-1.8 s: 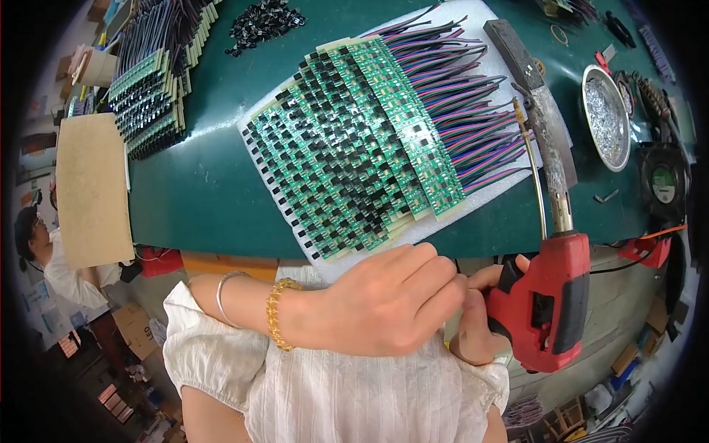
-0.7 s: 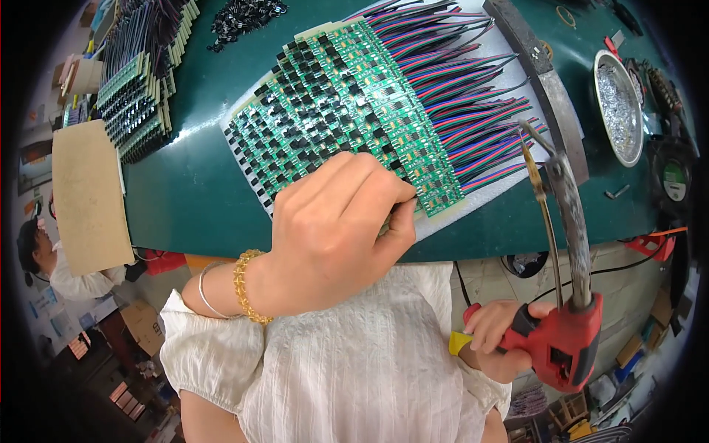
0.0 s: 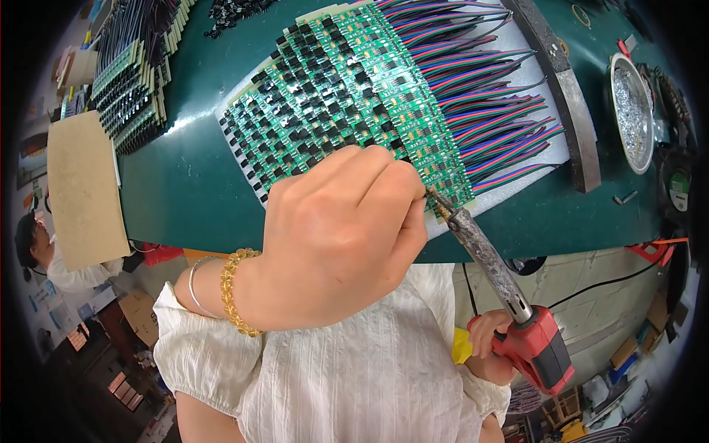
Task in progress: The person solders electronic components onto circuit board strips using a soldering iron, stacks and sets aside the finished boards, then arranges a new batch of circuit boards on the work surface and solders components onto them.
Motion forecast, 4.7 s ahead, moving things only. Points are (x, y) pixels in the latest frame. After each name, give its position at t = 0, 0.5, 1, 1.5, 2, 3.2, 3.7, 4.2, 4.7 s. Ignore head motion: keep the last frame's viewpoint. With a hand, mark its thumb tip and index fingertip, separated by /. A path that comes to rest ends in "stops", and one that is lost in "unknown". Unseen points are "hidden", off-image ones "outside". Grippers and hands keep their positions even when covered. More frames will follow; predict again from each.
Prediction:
red soldering gun: (530, 327) (534, 328) (531, 333) (537, 328) (534, 328) (575, 311) (577, 285) (580, 283) (566, 275)
small black electronic component: hidden hidden hidden hidden hidden hidden hidden (276, 6) (455, 323)
right hand: (483, 353)/(485, 352) (486, 357)/(493, 353) (493, 350)/(494, 351) (488, 364)/(496, 352) (486, 363)/(495, 349) (526, 373)/(539, 287) (544, 338)/(547, 271) (540, 328)/(545, 267) (478, 312)/(526, 255)

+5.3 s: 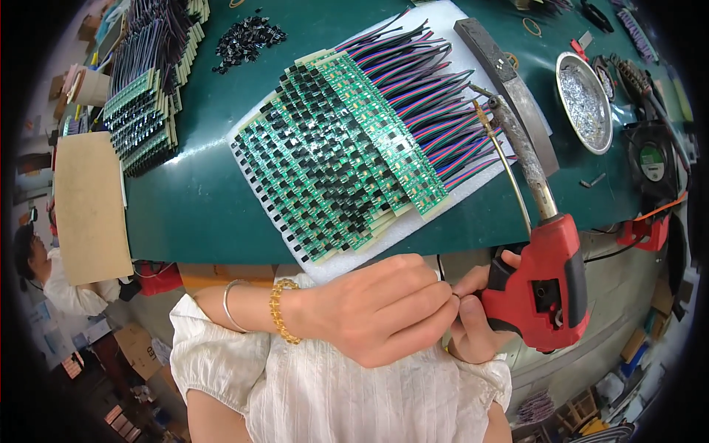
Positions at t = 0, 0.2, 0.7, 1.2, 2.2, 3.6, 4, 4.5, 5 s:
red soldering gun: (548, 253) (544, 247) (564, 263) (549, 315) (526, 324) (523, 324) (529, 325) (525, 324) (545, 309)
small black electronic component: (455, 295) (450, 285) (417, 223) (411, 217) (412, 214) (412, 213) (412, 213) (409, 212) hidden
left hand: (429, 313)/(442, 298) (420, 312)/(436, 288) (393, 226)/(401, 216) (390, 220)/(394, 214) stops
right hand: (464, 296)/(501, 243) (459, 295)/(499, 247) (487, 293)/(524, 250) (521, 339)/(507, 313) (481, 357)/(489, 344) (480, 361)/(490, 348) (481, 357)/(489, 347) (477, 360)/(489, 347) (515, 356)/(516, 292)

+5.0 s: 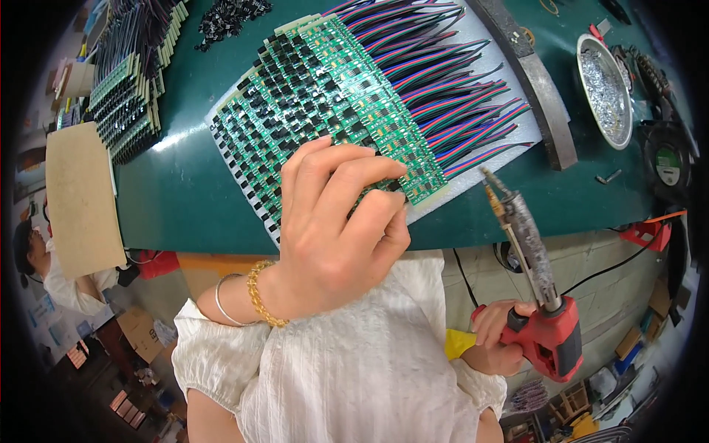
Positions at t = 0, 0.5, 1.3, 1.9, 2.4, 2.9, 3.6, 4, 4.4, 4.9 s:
red soldering gun: (551, 318) (644, 218) (559, 182) (552, 231) (511, 227) (502, 244) (485, 249) (526, 285) (582, 293) (586, 245)
batch of wired circuit strips with black components: (349, 111) (349, 111) (370, 111) (350, 122) (338, 130) (327, 129) (312, 135) (313, 114) (118, 29) (147, 15)
left hand: (382, 204)/(392, 199) (381, 204)/(382, 200) (319, 33)/(326, 19) (288, 54)/(299, 34) (269, 87)/(266, 56) (282, 84)/(272, 86) (258, 97)/(243, 92) (244, 67)/(251, 57) (71, 50)/(86, 41) (107, 39)/(101, 50)
right hand: (514, 366)/(521, 296) (609, 280)/(623, 244) (515, 254)/(498, 174) (514, 294)/(479, 213) (470, 307)/(445, 223) (463, 295)/(436, 223) (440, 300)/(417, 223) (470, 326)/(446, 231) (515, 310)/(526, 231) (530, 269)/(537, 206)

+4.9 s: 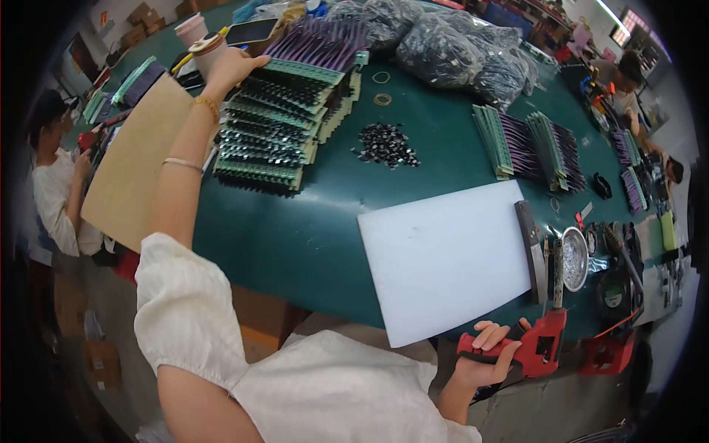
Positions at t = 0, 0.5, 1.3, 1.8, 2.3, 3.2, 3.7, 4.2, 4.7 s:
red soldering gun: (548, 329) (559, 318) (560, 328) (556, 329) (492, 353) (486, 357) (505, 371) (495, 361) (504, 366)
batch of wired circuit strips with black components: (301, 72) (281, 71) (281, 71) (281, 71) (281, 71) hidden hidden hidden hidden
batch of green circuit strips with wires: (505, 143) (505, 143) (500, 121) (437, 280) (429, 279) (430, 278) (441, 283) (433, 285) (444, 284)
left hand: (263, 57)/(247, 59) (481, 113)/(465, 117) (487, 95)/(479, 95) (422, 254)/(417, 243) (387, 238)/(394, 214) (395, 231)/(402, 212) (405, 236)/(414, 213) (400, 241)/(408, 222) (427, 240)/(426, 226)
right hand: (521, 343)/(524, 315) (543, 342)/(537, 313) (539, 345)/(540, 317) (533, 349)/(535, 318) (445, 352)/(470, 334) (430, 357)/(465, 334) (446, 367)/(488, 349) (441, 358)/(479, 340) (448, 358)/(486, 342)

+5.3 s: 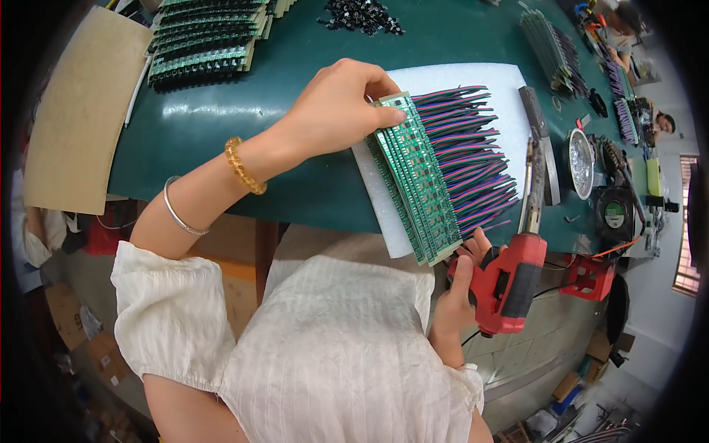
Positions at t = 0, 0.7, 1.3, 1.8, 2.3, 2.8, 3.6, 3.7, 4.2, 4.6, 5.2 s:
red soldering gun: (518, 260) (516, 284) (522, 282) (637, 288) (587, 177) (578, 176) stops
batch of green circuit strips with wires: (434, 172) (447, 172) (454, 161) (445, 156) (450, 158) (443, 161) (451, 160) (448, 161) (449, 164) (476, 147) (449, 159)
left hand: (401, 116)/(395, 103) (422, 107)/(413, 96) (419, 96)/(413, 89) (411, 92)/(409, 88) (418, 93)/(414, 89) (408, 105)/(399, 84) (421, 91)/(413, 76) (417, 89)/(413, 76) (416, 91)/(408, 77) (438, 65)/(442, 49) (422, 88)/(421, 74)
right hand: (459, 257)/(492, 235) (455, 279)/(491, 256) (472, 269)/(513, 256) (602, 279)/(609, 276) (574, 204)/(599, 177) (561, 213)/(594, 188) (479, 232)/(476, 188) (475, 233)/(473, 187) (472, 229)/(469, 189) (503, 218)/(497, 187) (467, 231)/(465, 193)

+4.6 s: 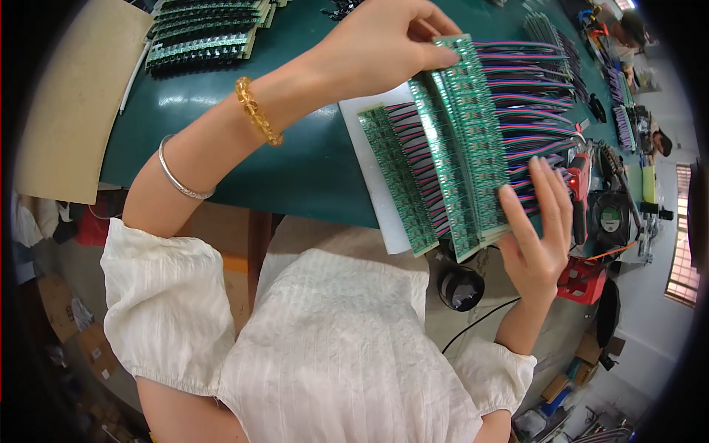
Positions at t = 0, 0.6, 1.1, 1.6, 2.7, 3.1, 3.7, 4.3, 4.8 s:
batch of green circuit strips with wires: (479, 144) (450, 155) (448, 159) (446, 163) (453, 161) (457, 163) (479, 154) (458, 160) (467, 160)
left hand: (444, 60)/(448, 45) (426, 83)/(425, 69) (423, 86)/(421, 84) (417, 92)/(410, 76) (431, 95)/(427, 73) (450, 91)/(447, 67) (480, 83)/(473, 78) (442, 93)/(436, 74) (450, 85)/(445, 68)
right hand: (502, 217)/(499, 184) (465, 229)/(465, 190) (456, 242)/(471, 199) (450, 241)/(464, 199) (465, 233)/(477, 199) (467, 232)/(482, 199) (510, 229)/(516, 199) (490, 225)/(487, 194) (492, 226)/(500, 195)

